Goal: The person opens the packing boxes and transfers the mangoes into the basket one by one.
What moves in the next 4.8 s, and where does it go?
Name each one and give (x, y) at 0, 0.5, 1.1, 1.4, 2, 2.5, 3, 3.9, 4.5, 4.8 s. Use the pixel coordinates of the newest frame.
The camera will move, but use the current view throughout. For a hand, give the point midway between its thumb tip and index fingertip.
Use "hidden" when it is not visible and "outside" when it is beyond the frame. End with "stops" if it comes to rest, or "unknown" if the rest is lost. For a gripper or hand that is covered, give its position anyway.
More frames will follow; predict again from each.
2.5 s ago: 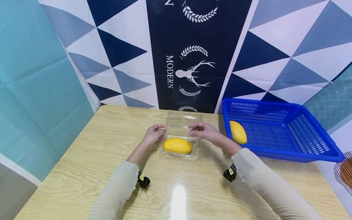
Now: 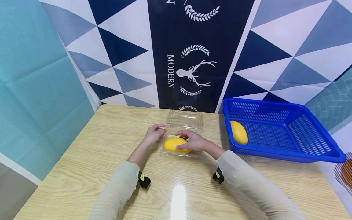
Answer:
yellow mango: (179, 145) (179, 146) (178, 145) (178, 145) (178, 145) (178, 144) (178, 142) (183, 135) (187, 132) (188, 130)
right hand: (181, 141) (180, 144) (179, 144) (179, 144) (178, 143) (179, 142) (179, 139) (185, 133) (189, 129) (191, 127)

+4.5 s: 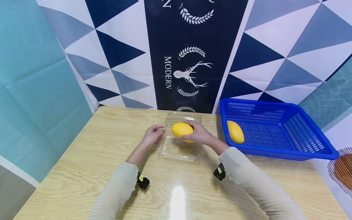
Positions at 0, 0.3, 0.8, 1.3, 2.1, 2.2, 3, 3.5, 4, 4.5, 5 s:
yellow mango: (184, 132) (185, 130) (190, 127) (194, 124) (203, 119) (204, 118) (210, 117) (213, 116) (217, 116) (221, 116) (226, 116)
right hand: (187, 129) (188, 127) (193, 123) (197, 119) (206, 114) (208, 114) (214, 111) (217, 110) (221, 110) (225, 110) (230, 110)

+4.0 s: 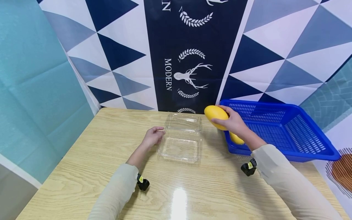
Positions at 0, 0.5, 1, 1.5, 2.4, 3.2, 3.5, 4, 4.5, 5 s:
yellow mango: (217, 117) (221, 117) (226, 117) (230, 118) (237, 119) (243, 122) (245, 122) (248, 123) (250, 124) (251, 125)
right hand: (221, 111) (225, 111) (230, 111) (234, 111) (242, 113) (248, 116) (250, 116) (253, 116) (255, 117) (257, 118)

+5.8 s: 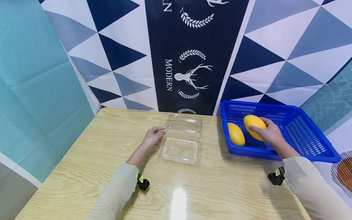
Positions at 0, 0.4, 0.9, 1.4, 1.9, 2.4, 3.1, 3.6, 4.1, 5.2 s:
yellow mango: (256, 128) (258, 128) (258, 130) (259, 131) (259, 132) (258, 132) (257, 133) (257, 134) (257, 134) (254, 137)
right hand: (262, 121) (264, 122) (264, 123) (265, 125) (264, 125) (263, 126) (263, 128) (262, 129) (262, 129) (261, 132)

